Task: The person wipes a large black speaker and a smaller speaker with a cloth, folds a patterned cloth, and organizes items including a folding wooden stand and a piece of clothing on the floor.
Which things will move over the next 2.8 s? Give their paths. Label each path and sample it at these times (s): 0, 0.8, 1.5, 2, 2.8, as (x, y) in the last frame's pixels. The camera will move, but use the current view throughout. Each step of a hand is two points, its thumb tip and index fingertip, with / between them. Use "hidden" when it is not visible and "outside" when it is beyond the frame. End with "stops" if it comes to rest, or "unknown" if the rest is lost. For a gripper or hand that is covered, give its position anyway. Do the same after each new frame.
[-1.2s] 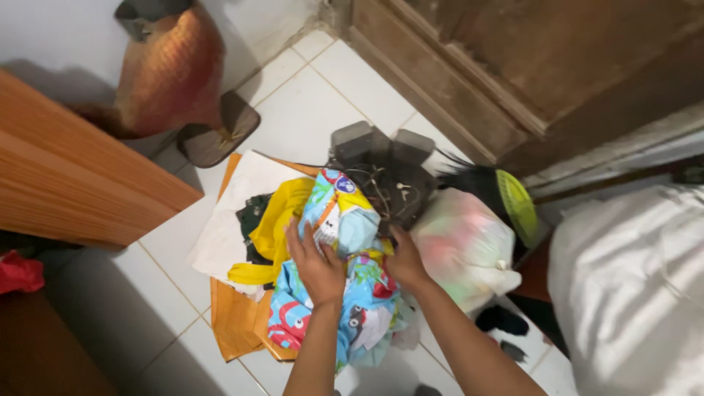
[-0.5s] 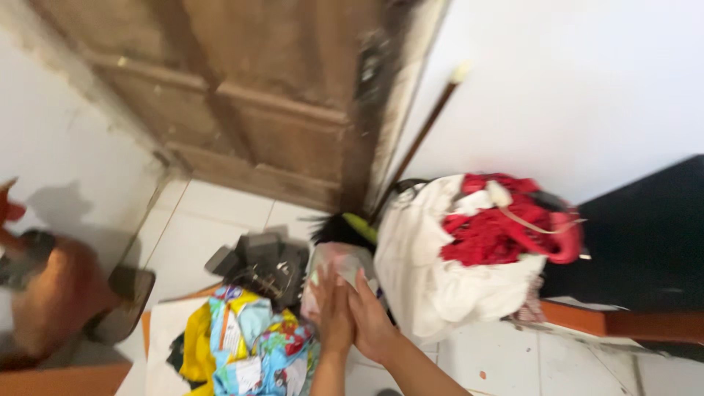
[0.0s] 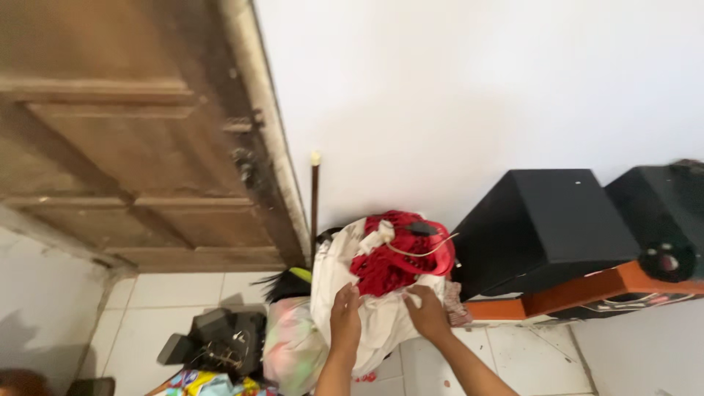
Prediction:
black charger with cable: (421, 229) (427, 235) (492, 177) (405, 164) (427, 221)
left hand: (353, 292)/(353, 285) (400, 249)/(387, 245) (491, 187)/(487, 170) (412, 170)/(408, 174) (447, 236)/(441, 234)
right hand: (404, 297)/(409, 289) (435, 245)/(432, 225) (520, 184)/(525, 161) (451, 234)/(448, 227) (446, 230)/(433, 217)

